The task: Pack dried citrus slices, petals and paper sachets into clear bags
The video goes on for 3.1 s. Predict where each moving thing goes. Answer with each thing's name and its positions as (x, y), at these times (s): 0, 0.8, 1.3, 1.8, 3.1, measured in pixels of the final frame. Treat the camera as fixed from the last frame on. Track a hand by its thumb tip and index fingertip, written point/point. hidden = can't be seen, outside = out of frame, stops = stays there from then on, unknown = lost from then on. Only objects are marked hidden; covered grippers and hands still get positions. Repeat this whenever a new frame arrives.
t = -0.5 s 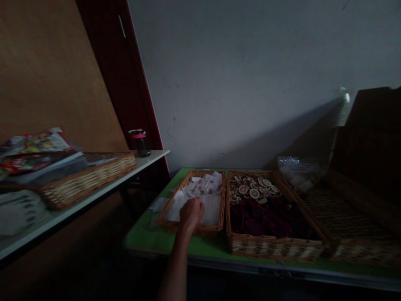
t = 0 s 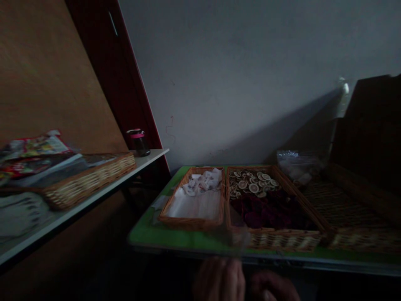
clear zip bag: (226, 244) (259, 299) outside outside outside
left hand: (231, 265)/(235, 264) outside/(263, 289) (259, 288)/(257, 285) (250, 294)/(259, 296) outside

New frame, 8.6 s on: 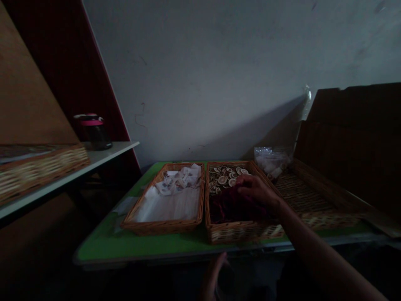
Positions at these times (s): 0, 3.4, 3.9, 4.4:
dried citrus slice: hidden (222, 170) (216, 161) (226, 240)
right hand: (238, 191)/(238, 188) (220, 169)/(222, 167) (216, 158)/(221, 164) (223, 237)/(226, 230)

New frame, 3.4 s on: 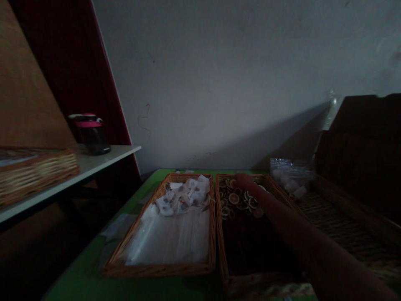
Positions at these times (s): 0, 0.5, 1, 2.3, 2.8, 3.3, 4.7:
dried citrus slice: (233, 183) (232, 176) outside hidden hidden outside hidden
white paper sachet: hidden hidden hidden hidden (196, 183) (219, 234) hidden
right hand: (232, 182)/(234, 180) (232, 173)/(237, 180) outside/(260, 299) (198, 193)/(199, 188) (197, 188)/(200, 185) (214, 221)/(215, 222) unknown

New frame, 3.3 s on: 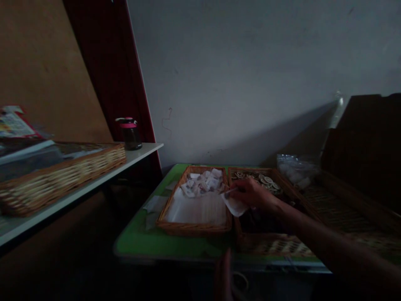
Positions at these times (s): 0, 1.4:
clear zip bag: (239, 283) outside
left hand: (250, 287)/(230, 250) (276, 293)/(265, 255)

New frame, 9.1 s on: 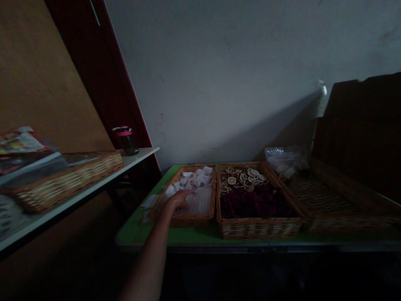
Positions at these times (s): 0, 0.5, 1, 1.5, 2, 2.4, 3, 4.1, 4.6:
clear zip bag: (195, 201) (189, 200) (202, 204) (247, 281) (248, 282) (246, 276) (247, 286) (253, 287) outside
left hand: (194, 198)/(192, 196) (187, 194)/(185, 195) (183, 203)/(182, 204) (228, 266)/(231, 266) (235, 270)/(238, 270) (235, 263)/(234, 249) (250, 275)/(243, 264) outside (244, 296)/outside

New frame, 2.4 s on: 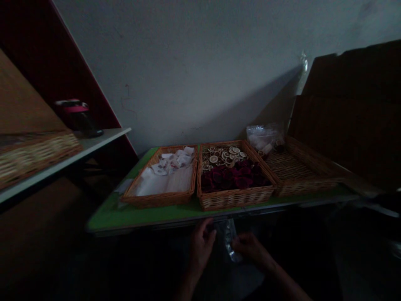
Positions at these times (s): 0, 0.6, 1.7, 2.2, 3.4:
clear zip bag: (224, 240) (225, 247) (230, 247) (228, 259) (220, 228)
left hand: (214, 231)/(214, 220) (228, 238)/(222, 231) (228, 258)/(234, 257) (222, 255)/(225, 258) (229, 243)/(215, 202)
right hand: (231, 243)/(236, 254) (224, 250)/(234, 255) (233, 232)/(243, 243) (233, 273)/(228, 255) (243, 209)/(234, 201)

